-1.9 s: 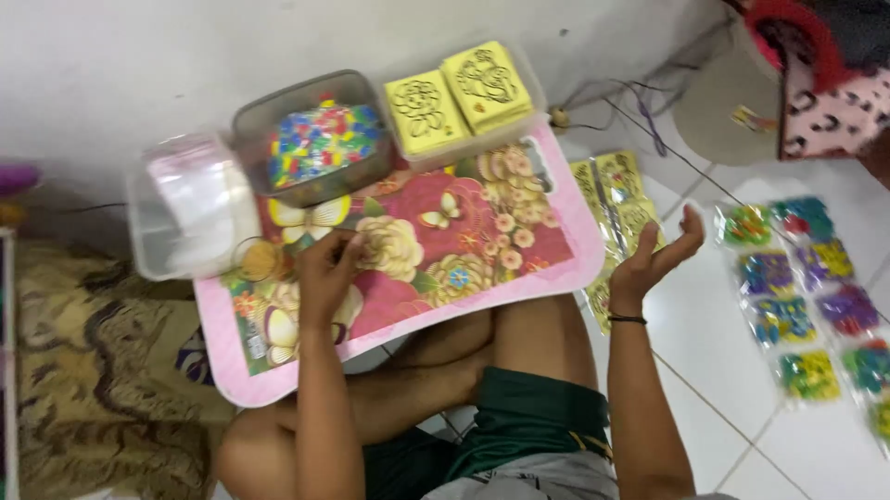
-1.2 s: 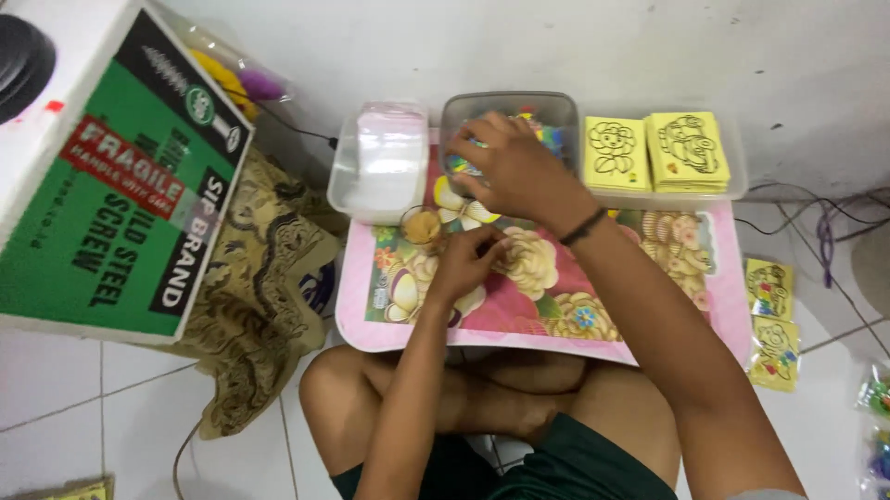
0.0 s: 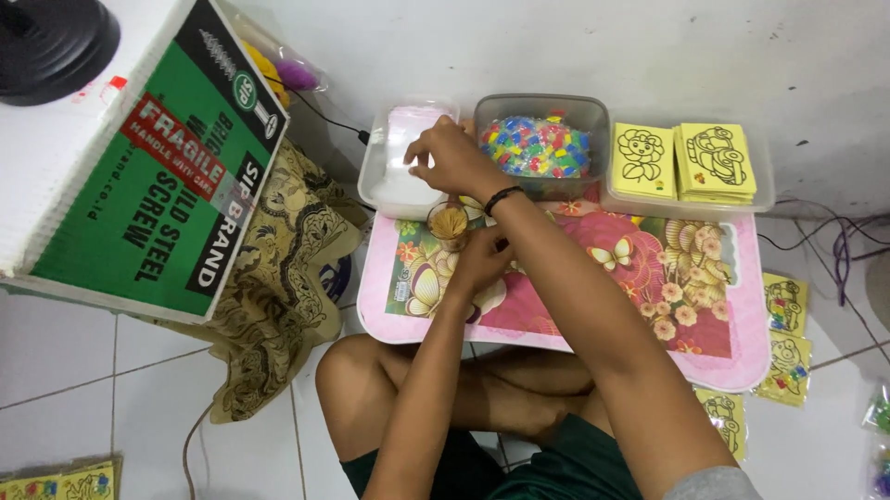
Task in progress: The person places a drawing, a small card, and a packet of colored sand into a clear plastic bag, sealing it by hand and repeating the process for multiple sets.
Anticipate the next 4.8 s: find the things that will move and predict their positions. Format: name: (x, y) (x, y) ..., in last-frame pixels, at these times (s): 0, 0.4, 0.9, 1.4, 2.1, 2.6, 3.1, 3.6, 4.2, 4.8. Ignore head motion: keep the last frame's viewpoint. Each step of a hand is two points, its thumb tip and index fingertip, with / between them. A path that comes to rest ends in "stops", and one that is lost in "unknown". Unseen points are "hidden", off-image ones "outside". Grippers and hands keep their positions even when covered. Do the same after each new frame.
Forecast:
clear plastic bag: (414, 156) (531, 189) (546, 244) (545, 246) (531, 273) (526, 269) (531, 267) (532, 270) (537, 271) (541, 264)
left hand: (515, 243)/(522, 248) (515, 234)/(527, 227) (526, 244)/(524, 250) (521, 241)/(521, 249) (522, 264)/(517, 272) (529, 255)/(532, 261) (535, 254)/(532, 260) (530, 263)/(518, 270) (543, 259)/(540, 256) (540, 256)/(528, 254)
right hand: (415, 170)/(412, 169) (564, 181)/(564, 173) (588, 273)/(587, 266) (594, 255)/(606, 222) (555, 242)/(541, 244) (554, 237)/(562, 238) (556, 240)/(560, 237) (572, 228)/(566, 226) (575, 232)/(576, 207) (683, 171)/(690, 159)

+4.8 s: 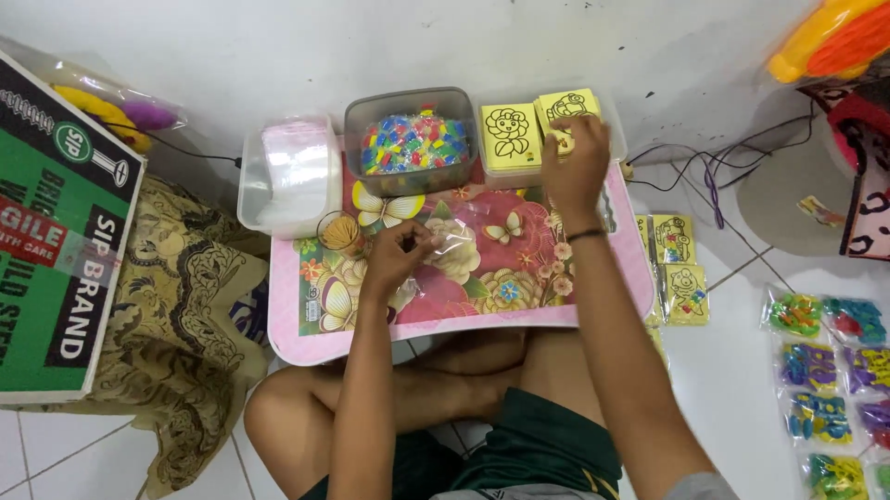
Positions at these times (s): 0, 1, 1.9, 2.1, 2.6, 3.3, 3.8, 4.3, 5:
clear plastic bag: (445, 250) (446, 253) (437, 268) (434, 272) (431, 275) (429, 276) (433, 250) (424, 242) (455, 220)
yellow car drawing card: (570, 114) (567, 124) (489, 210) (481, 229) (483, 241) (470, 244) (498, 227) (465, 223) (460, 216)
left hand: (442, 242)/(432, 243) (439, 242)/(431, 245) (438, 252)/(433, 251) (439, 257)/(434, 258) (442, 263)/(438, 262) (441, 263)/(430, 267) (371, 217)/(431, 227) (358, 227)/(407, 229) (432, 240)/(430, 242)
right hand: (547, 138)/(549, 126) (578, 141)/(574, 143) (520, 181)/(508, 181) (504, 198)/(489, 193) (500, 209)/(485, 205) (486, 238)/(473, 196) (519, 222)/(514, 204) (500, 244)/(480, 220) (487, 214)/(493, 202)

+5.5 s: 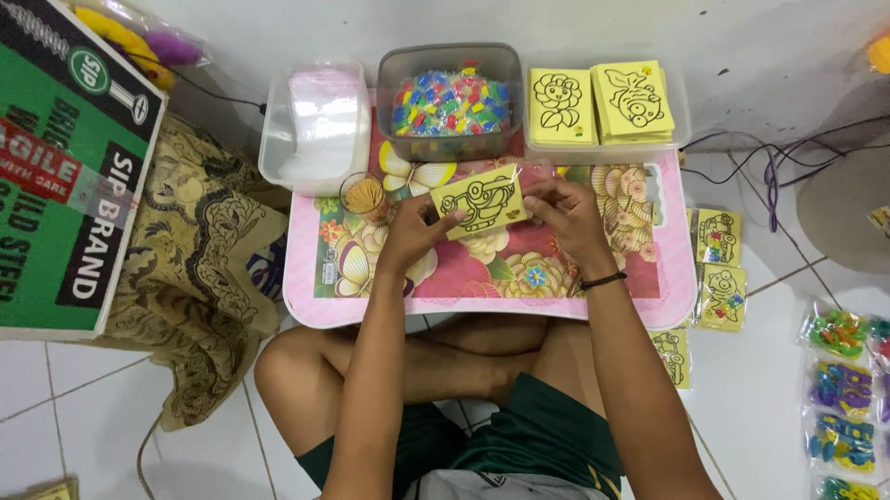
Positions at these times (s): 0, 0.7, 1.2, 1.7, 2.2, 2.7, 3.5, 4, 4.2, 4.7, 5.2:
small packet of colored sand: hidden hidden hidden hidden hidden hidden hidden hidden hidden (449, 103) (529, 124)
left hand: (459, 215)/(452, 221) (459, 220)/(454, 206) (456, 217)/(450, 200) (455, 214)/(448, 203) (457, 215)/(453, 201) (455, 211)/(452, 203) (457, 217)/(450, 207) (453, 216)/(454, 204) (454, 216)/(454, 203) stops
right hand: (524, 201)/(526, 193) (569, 182)/(562, 187) (523, 207)/(515, 193) (560, 182)/(552, 185) (621, 138)/(625, 126) (624, 142)/(627, 111) (469, 109)/(456, 95) (438, 116)/(433, 116) (442, 115)/(440, 118) (455, 115)/(444, 99) (525, 136)/(533, 116)

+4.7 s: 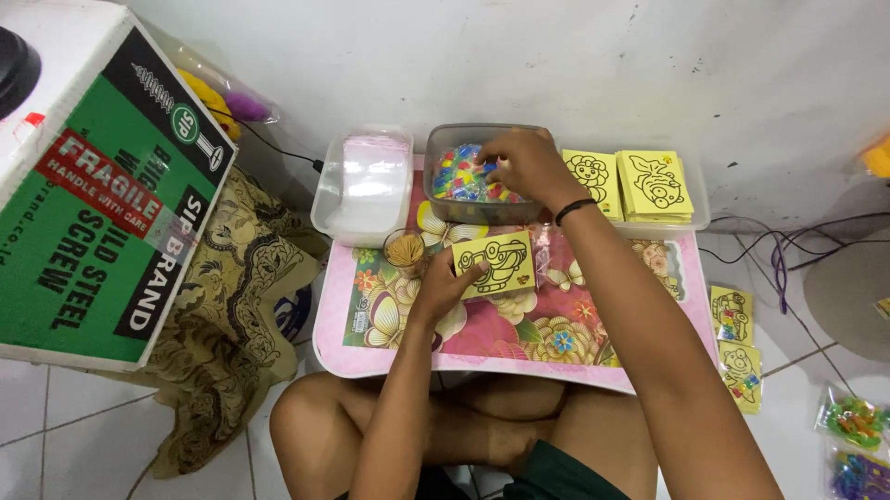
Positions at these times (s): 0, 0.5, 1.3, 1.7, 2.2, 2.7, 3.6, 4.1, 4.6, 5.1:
clear plastic bag: (512, 261) (508, 258) (514, 263) (515, 265) (513, 274) (510, 279) (515, 278) stops
small packet of colored sand: (487, 167) (561, 192) (577, 252) (520, 261) (508, 270) (500, 271) (497, 266) stops
left hand: (483, 268)/(481, 256) (481, 266)/(477, 252) (485, 264)/(481, 261) (480, 268)/(478, 265) (488, 271)/(480, 274) (485, 274)/(484, 268) stops
right hand: (491, 178)/(483, 163) (556, 202)/(564, 185) (576, 256)/(576, 240) (537, 260)/(547, 253) (516, 277)/(516, 247) (517, 268)/(519, 252) (514, 263)/(520, 258) (513, 267)/(512, 254) (504, 262)/(520, 251) (511, 265)/(523, 260)

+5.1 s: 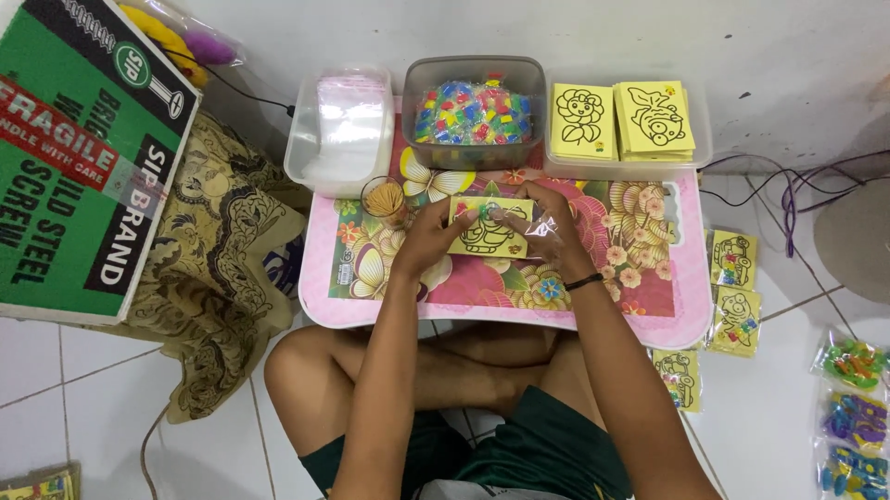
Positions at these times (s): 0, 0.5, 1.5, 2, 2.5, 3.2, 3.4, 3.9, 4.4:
clear plastic bag: (506, 229) (504, 223) (504, 225) (503, 224) (497, 215) (506, 204) (504, 204) (481, 226) (498, 212)
yellow car drawing card: (489, 228) (486, 222) (487, 224) (486, 224) (479, 215) (501, 202) (498, 203) (477, 224) (478, 213)
small packet of colored sand: (483, 214) (477, 209) (480, 211) (477, 209) (469, 202) hidden hidden hidden (466, 199)
left hand: (467, 217)/(471, 216) (469, 213)/(474, 211) (468, 214)/(470, 214) (468, 216)/(470, 212) (460, 207)/(464, 201) (454, 211)/(456, 198) (456, 214)/(457, 199) stops
right hand: (498, 216)/(511, 210) (501, 205)/(504, 188) (495, 219)/(500, 197) (499, 211)/(505, 199) (547, 196)/(534, 177) (419, 212)/(394, 207) (413, 215)/(395, 213) (397, 197)/(404, 194) (597, 199)/(600, 201)

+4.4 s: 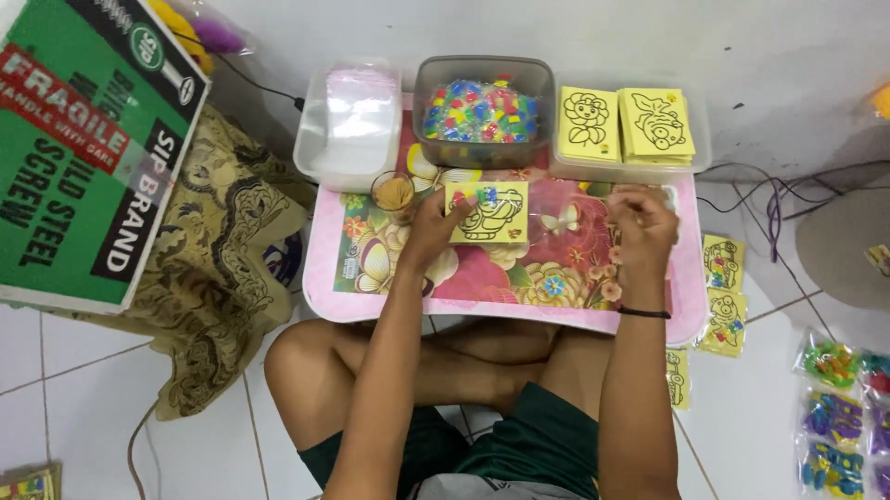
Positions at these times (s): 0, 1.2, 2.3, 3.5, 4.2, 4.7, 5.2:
clear plastic bag: (508, 212) (509, 210) (506, 207) (507, 213) (510, 215) (499, 194) (524, 209)
yellow car drawing card: (487, 212) (490, 211) (487, 207) (489, 212) (492, 215) (484, 196) (519, 218)
small packet of colored sand: (476, 199) (481, 198) (479, 201) (482, 207) (482, 204) (472, 190) (519, 235)
wooden toothpick: (620, 212) (530, 211) (512, 209) (508, 214) hidden hidden hidden
left hand: (472, 204)/(472, 200) (485, 220)/(479, 200) (484, 217)/(477, 198) (485, 221)/(479, 204) (488, 222)/(481, 203) (483, 204)/(474, 190) (488, 208)/(492, 195)
right hand: (606, 202)/(609, 204) (512, 213)/(519, 208) (546, 207)/(516, 207) (535, 219)/(511, 219) (545, 213)/(510, 202) (523, 242)/(518, 226) (557, 194)/(557, 199)

